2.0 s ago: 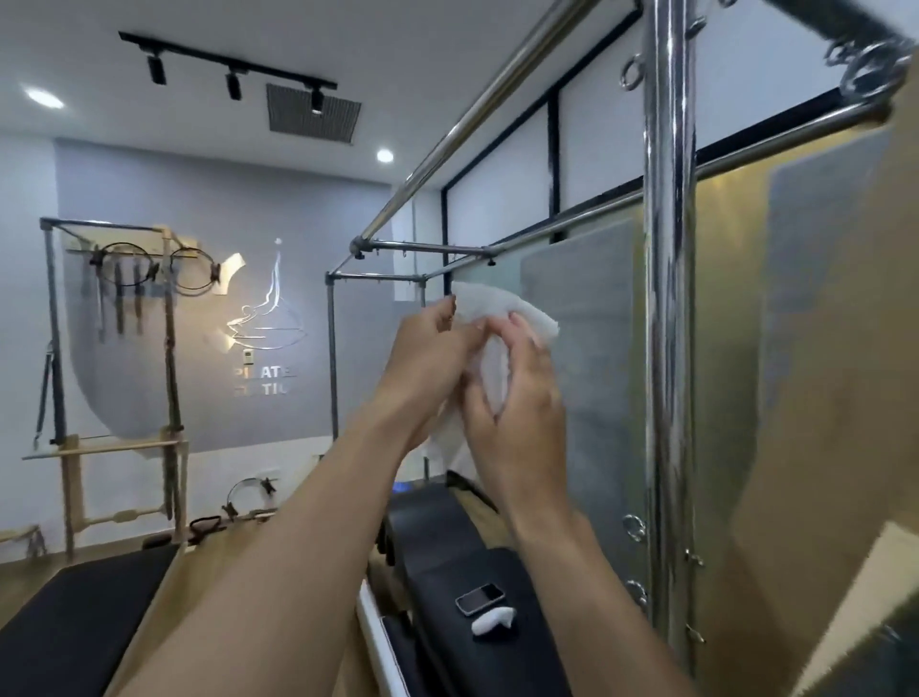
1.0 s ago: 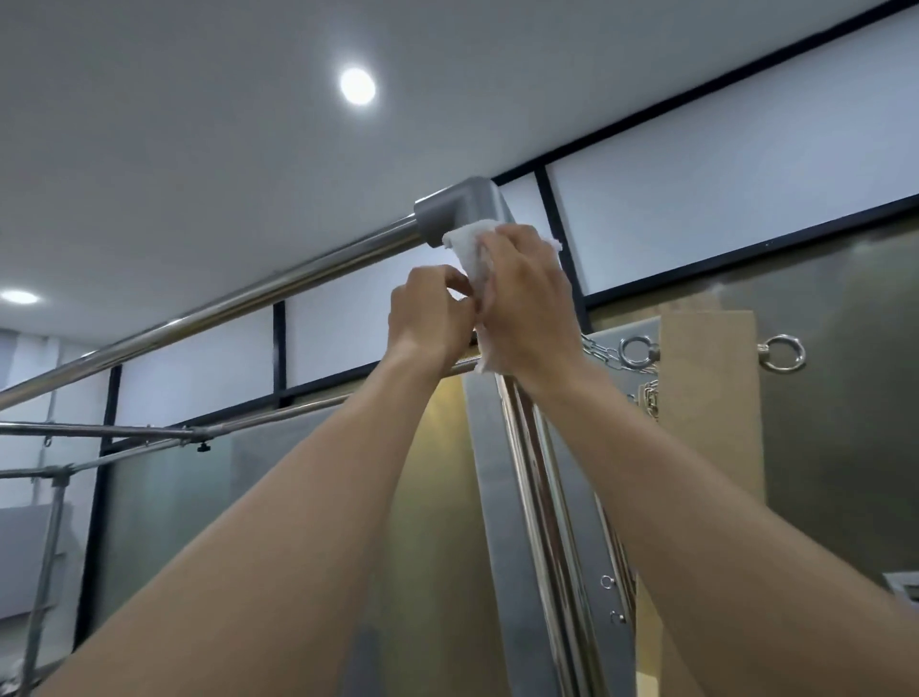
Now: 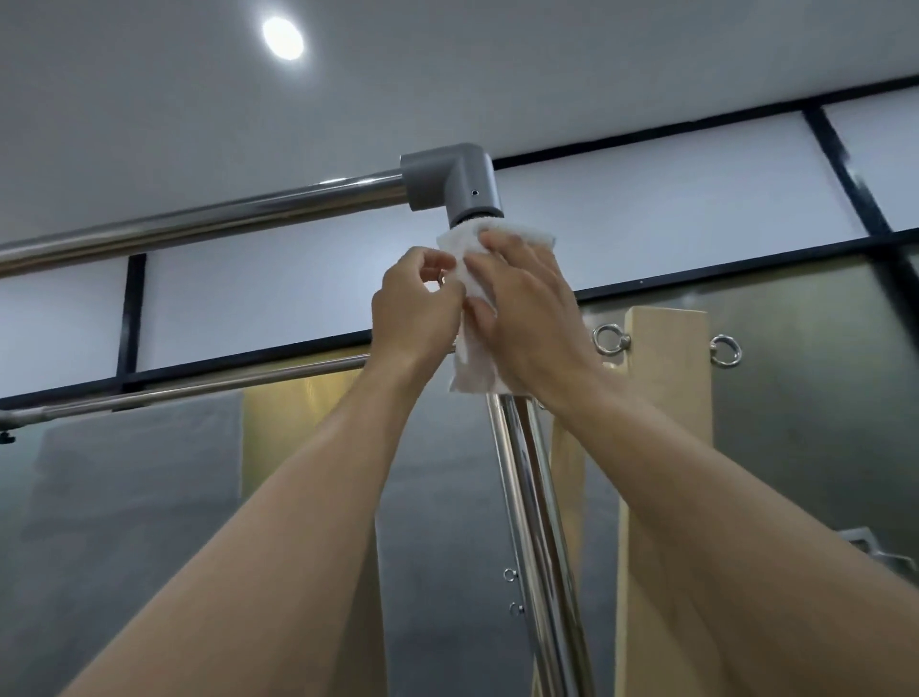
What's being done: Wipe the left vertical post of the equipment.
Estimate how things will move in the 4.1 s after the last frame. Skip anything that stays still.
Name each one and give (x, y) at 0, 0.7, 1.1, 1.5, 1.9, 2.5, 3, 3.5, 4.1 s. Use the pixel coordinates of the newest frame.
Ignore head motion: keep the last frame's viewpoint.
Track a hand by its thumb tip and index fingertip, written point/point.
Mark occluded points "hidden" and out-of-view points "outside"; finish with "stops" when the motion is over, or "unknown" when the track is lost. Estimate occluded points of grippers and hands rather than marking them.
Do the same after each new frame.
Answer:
white cleaning wipe: (481, 295) (490, 362) (468, 286) (477, 269) (489, 302) (477, 295) (471, 336) (483, 404) (524, 448)
left hand: (459, 278)/(462, 264) (577, 522)/(541, 548) (574, 541)/(539, 566) (576, 547)/(540, 571) (577, 555)/(536, 574) (577, 560)/(537, 584) (577, 561)/(536, 585) (578, 571)/(546, 586) (583, 610)/(559, 594)
right hand: (473, 294)/(466, 272) (476, 384)/(483, 328) (468, 333)/(469, 301) (479, 303)/(479, 261) (497, 330)/(488, 287) (483, 327)/(480, 283) (471, 392)/(472, 381) (496, 452)/(497, 437) (534, 465)/(528, 431)

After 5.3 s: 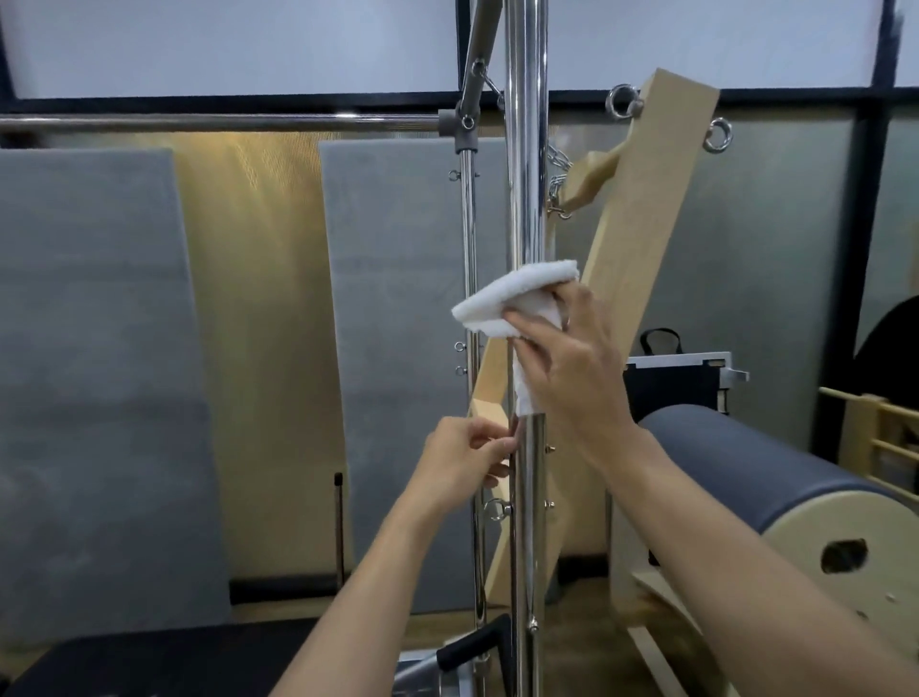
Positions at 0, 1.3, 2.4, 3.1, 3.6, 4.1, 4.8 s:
white cleaning wipe: (521, 306) (523, 351) (492, 472) (488, 489) (540, 465) (545, 511) (516, 512)
left hand: (511, 442)/(515, 441) (491, 451)/(506, 471) (463, 482)/(493, 479) (454, 430)/(495, 465) (537, 411)/(525, 396) (539, 416)/(521, 396) (492, 470)/(483, 515)
right hand: (520, 332)/(512, 308) (519, 350)/(518, 335) (498, 473)/(493, 450) (483, 503)/(485, 481) (539, 458)/(544, 440) (562, 519)/(548, 489) (497, 545)/(494, 522)

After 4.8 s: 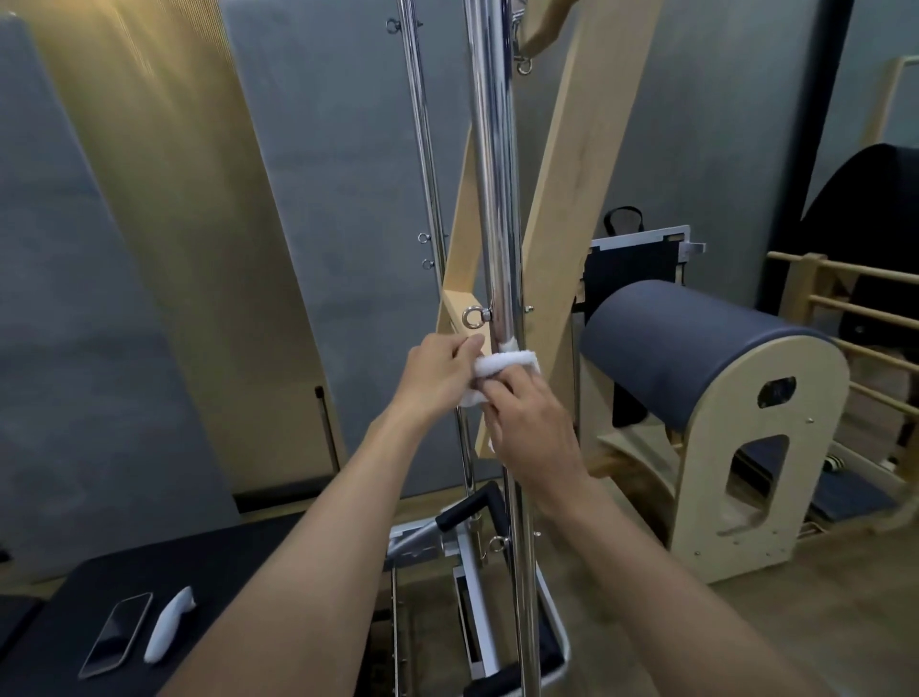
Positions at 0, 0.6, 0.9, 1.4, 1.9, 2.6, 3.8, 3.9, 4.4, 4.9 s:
white cleaning wipe: (500, 371) (494, 440) (514, 423) (530, 440) (529, 482) (518, 455) (518, 548) (538, 527) (523, 516) (539, 492)
left hand: (474, 335)/(470, 375) (484, 384)/(487, 405) (510, 389)/(508, 404) (511, 391)/(510, 412) (508, 392)/(514, 407) (495, 403)/(506, 427) (500, 485)/(510, 460) stops
right hand: (484, 402)/(480, 382) (499, 468)/(487, 446) (518, 439)/(517, 422) (533, 434)/(526, 402) (534, 502)/(529, 473) (505, 506)/(490, 463) (536, 548)/(523, 527) (560, 517)/(549, 502) (529, 511)/(536, 486) (548, 468)/(552, 468)

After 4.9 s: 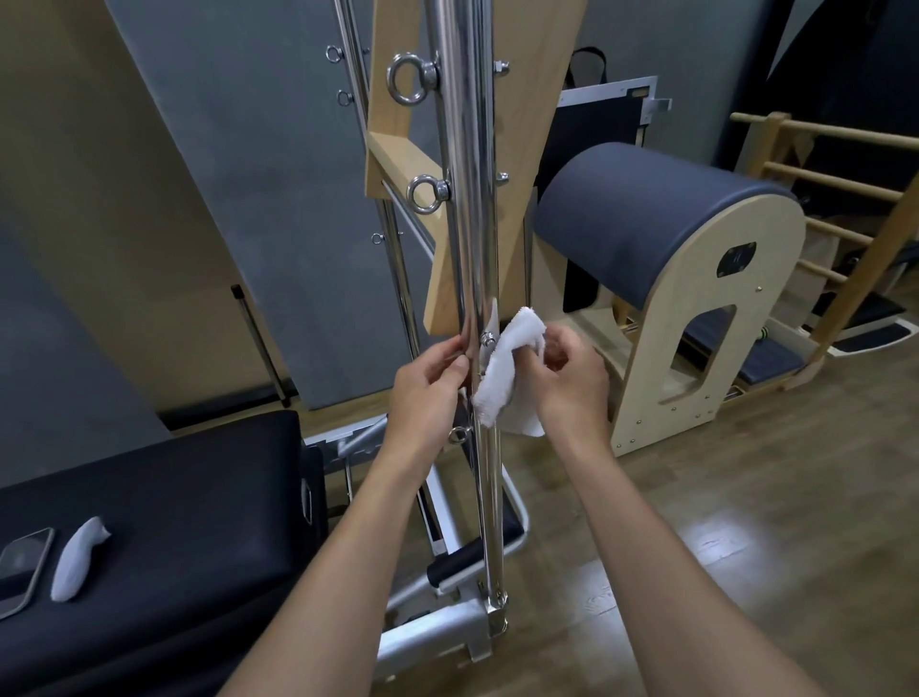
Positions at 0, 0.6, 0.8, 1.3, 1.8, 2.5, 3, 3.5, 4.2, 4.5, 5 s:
white cleaning wipe: (510, 369) (506, 346) (505, 357) (506, 368) (499, 394) (486, 429) (491, 459) (494, 466) (483, 488) (485, 489) (475, 473)
left hand: (462, 356)/(477, 334) (462, 357)/(479, 336) (462, 359)/(481, 337) (460, 357)/(480, 337) (461, 374)/(477, 355) (448, 434)/(461, 420) (448, 429)/(462, 414) (449, 429)/(461, 415) (450, 450)/(453, 417) (453, 487)/(455, 459) (502, 525)/(487, 501)
right hand: (520, 338)/(526, 338) (501, 353)/(493, 344) (494, 369)/(505, 358) (495, 391)/(506, 363) (486, 420)/(491, 408) (484, 436)/(499, 414) (497, 465)/(496, 442) (500, 473)/(503, 446) (488, 502)/(490, 491) (492, 506)/(490, 483) (488, 483)/(484, 471)

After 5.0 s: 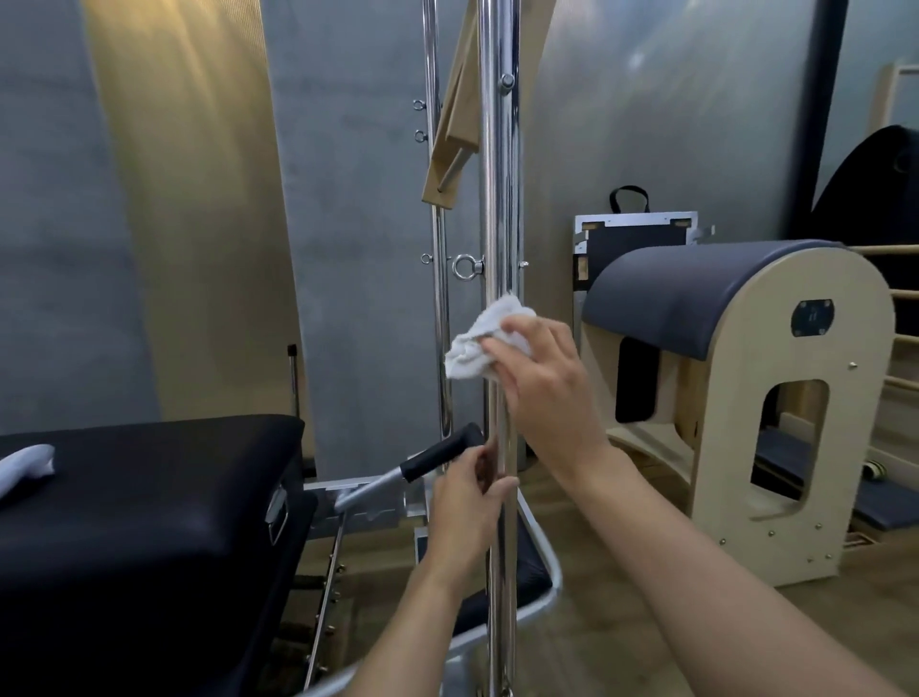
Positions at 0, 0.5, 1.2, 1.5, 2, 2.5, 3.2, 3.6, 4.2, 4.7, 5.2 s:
white cleaning wipe: (482, 341) (494, 350) (485, 415) (513, 437) (507, 457) (483, 441) (493, 487) (471, 515) (513, 561) (512, 572) (494, 574)
left hand: (514, 474)/(498, 445) (512, 494)/(500, 494) (501, 508)/(499, 515) (499, 511)/(496, 539) (493, 515)/(486, 551) (502, 514)/(495, 558) (480, 557)/(495, 568) (484, 568)/(500, 574) (485, 581)/(499, 561) (485, 590)/(505, 564) (474, 593)/(495, 584)
right hand: (498, 362)/(494, 338) (492, 400)/(480, 383) (499, 441)/(497, 427) (508, 436)/(523, 418) (506, 462)/(519, 442) (503, 471)/(497, 449) (482, 526)/(471, 527) (475, 547)/(472, 540) (509, 563)/(513, 546) (495, 582)/(512, 566) (496, 591)/(503, 570)

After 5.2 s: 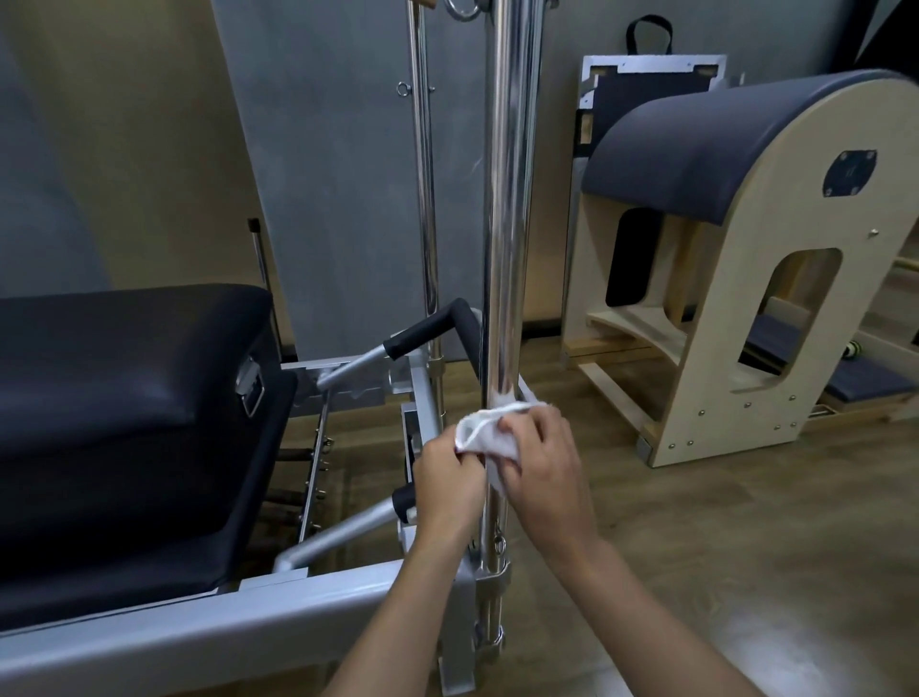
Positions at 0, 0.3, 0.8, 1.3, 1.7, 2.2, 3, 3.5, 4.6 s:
white cleaning wipe: (491, 431) (458, 424) (462, 465) (475, 496) (478, 501) (512, 539) (489, 584) (505, 611) (505, 566)
left hand: (468, 451)/(491, 441) (463, 455)/(478, 438) (467, 496)/(470, 469) (447, 502)/(468, 502) (462, 506)/(475, 516) (491, 511)/(489, 500) (496, 520)/(484, 500) (494, 546)/(491, 541) (506, 546)/(487, 540)
right hand: (493, 447)/(502, 426) (471, 434)/(468, 417) (473, 482)/(468, 479) (493, 526)/(490, 524) (482, 530)/(482, 523) (516, 530)/(513, 533) (495, 563)/(500, 573) (525, 579)/(519, 577) (510, 565)/(509, 562)

